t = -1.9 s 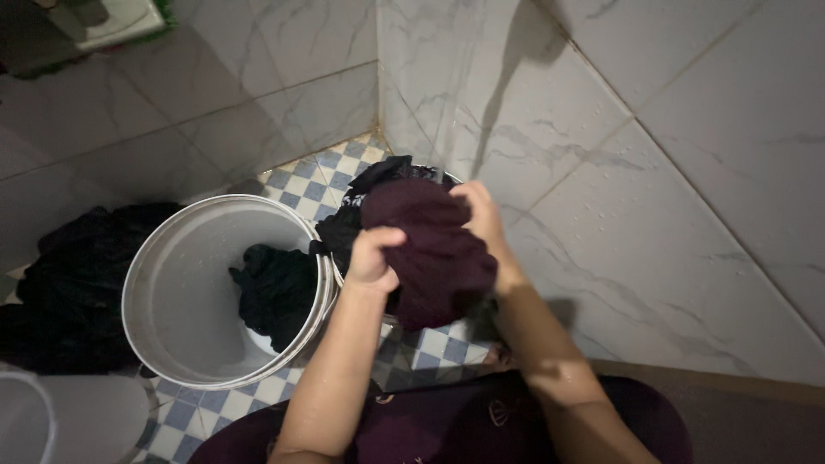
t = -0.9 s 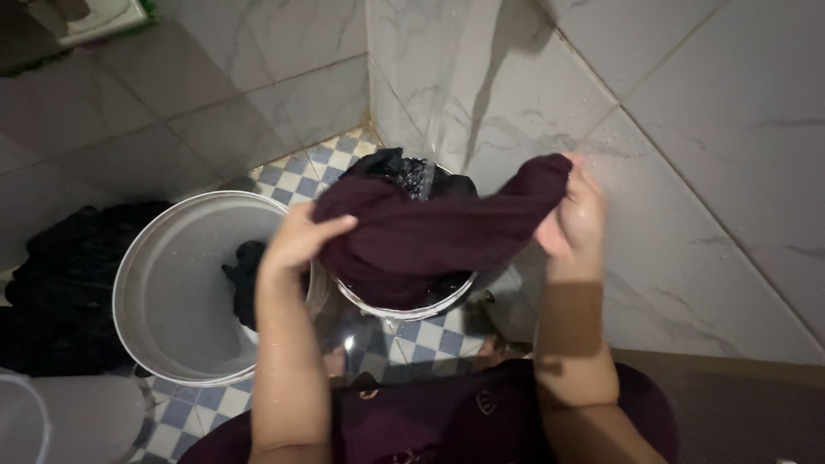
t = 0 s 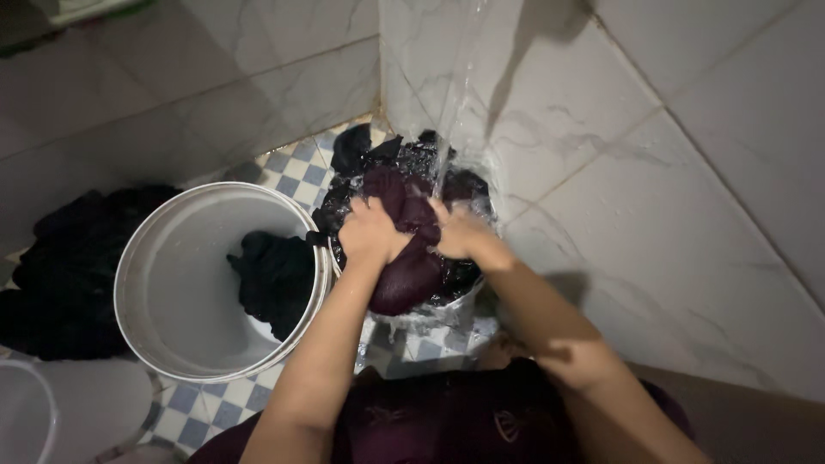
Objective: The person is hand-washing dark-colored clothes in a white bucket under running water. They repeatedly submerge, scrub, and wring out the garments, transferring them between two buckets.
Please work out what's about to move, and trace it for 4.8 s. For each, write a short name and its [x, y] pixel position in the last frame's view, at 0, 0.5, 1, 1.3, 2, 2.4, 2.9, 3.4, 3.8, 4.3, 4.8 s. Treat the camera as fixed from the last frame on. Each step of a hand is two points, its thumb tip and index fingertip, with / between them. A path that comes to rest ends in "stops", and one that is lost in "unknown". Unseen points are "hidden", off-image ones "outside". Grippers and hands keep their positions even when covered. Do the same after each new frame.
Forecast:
maroon garment: [407, 242] [413, 238] [397, 221] [421, 210] [414, 233] [412, 212] [419, 219] [381, 196] [460, 192] [420, 254] [418, 230]
left hand: [416, 237]/[371, 207] [414, 222]/[378, 201] [319, 176]/[326, 167] [341, 190]/[325, 175] [407, 289]/[391, 213] [397, 238]/[394, 199] [395, 182]/[402, 175] [282, 176]/[223, 110] [295, 193]/[268, 128] [410, 303]/[384, 216] [397, 249]/[391, 221]
right hand: [436, 250]/[433, 196] [442, 218]/[441, 194] [483, 180]/[499, 171] [523, 180]/[540, 156] [424, 268]/[416, 214] [418, 227]/[422, 193] [441, 261]/[447, 216] [532, 194]/[523, 172] [642, 178]/[634, 147] [441, 265]/[441, 217] [427, 238]/[442, 199]

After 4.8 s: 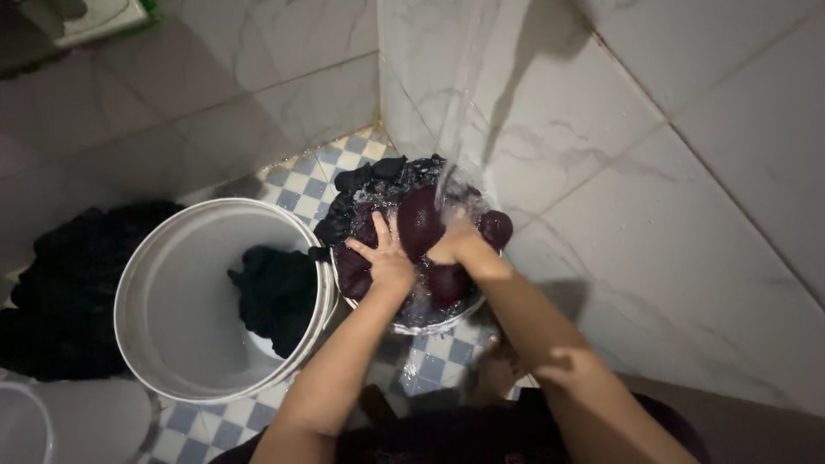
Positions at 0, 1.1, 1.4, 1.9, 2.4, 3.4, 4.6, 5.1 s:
maroon garment: [423, 242] [494, 174] [497, 199] [433, 219] [512, 213] [444, 258] [261, 314] [261, 314]
black garment with white floral print: [384, 195] [384, 195] [384, 195] [384, 195] [384, 195] [384, 195] [412, 218] [420, 214]
left hand: [402, 263]/[396, 233] [473, 267]/[385, 195] [426, 202]/[425, 183] [430, 210]/[425, 182] [416, 262]/[419, 211] [441, 308]/[445, 279] [404, 233]/[406, 199] [427, 209]/[419, 216]
right hand: [432, 251]/[446, 211] [594, 156]/[577, 146] [591, 190]/[572, 181] [480, 217]/[458, 203] [570, 201]/[542, 177] [445, 228]/[434, 216] [419, 256]/[437, 252] [460, 245]/[462, 236]

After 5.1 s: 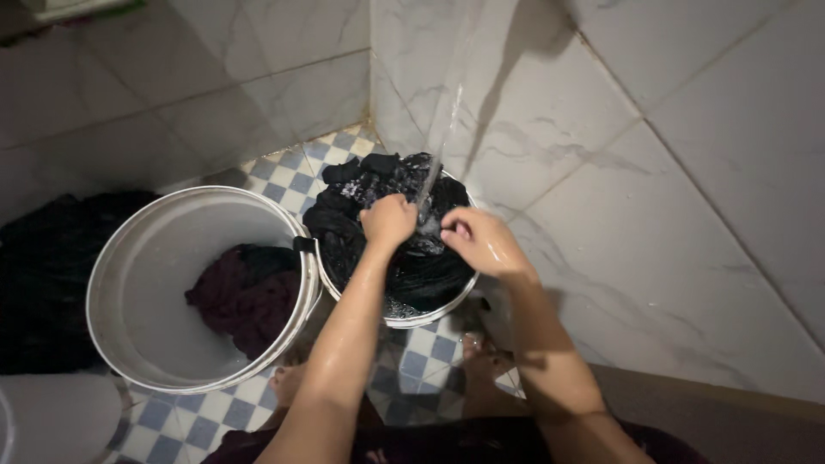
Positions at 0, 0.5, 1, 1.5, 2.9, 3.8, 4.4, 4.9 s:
black garment with white floral print: [410, 206] [418, 223] [458, 252] [419, 215] [407, 225] [457, 230] [389, 239] [435, 230]
left hand: [415, 205]/[408, 213] [429, 253]/[412, 263] [421, 269]/[436, 220] [416, 253]/[408, 204] [351, 190]/[389, 162] [453, 237]/[447, 205] [321, 205]/[342, 185] [408, 261]/[406, 222]
right hand: [446, 239]/[449, 230] [420, 214]/[420, 201] [462, 249]/[451, 240] [417, 251]/[424, 223] [399, 255]/[415, 234] [482, 211]/[491, 168] [466, 216]/[461, 195] [467, 214]/[446, 204]

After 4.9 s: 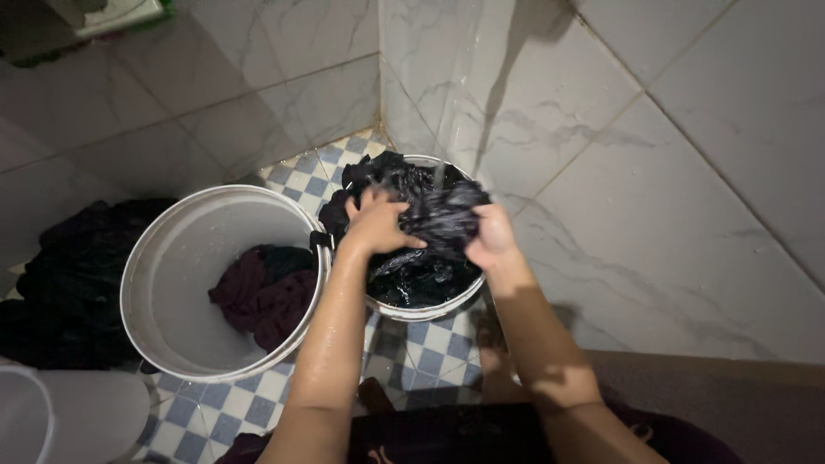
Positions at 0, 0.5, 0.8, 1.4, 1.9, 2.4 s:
black garment with white floral print: [436, 215] [417, 215] [411, 201] [420, 221] [401, 201] [436, 222]
left hand: [416, 253]/[413, 215] [356, 170]/[396, 167] [319, 165]/[362, 141] [360, 193]/[391, 187] [285, 191]/[338, 186] [383, 207]/[383, 226]
right hand: [472, 202]/[451, 194] [481, 183]/[485, 176] [460, 204]/[435, 207] [454, 215]/[455, 209] [460, 225]/[461, 175] [505, 183]/[515, 179]

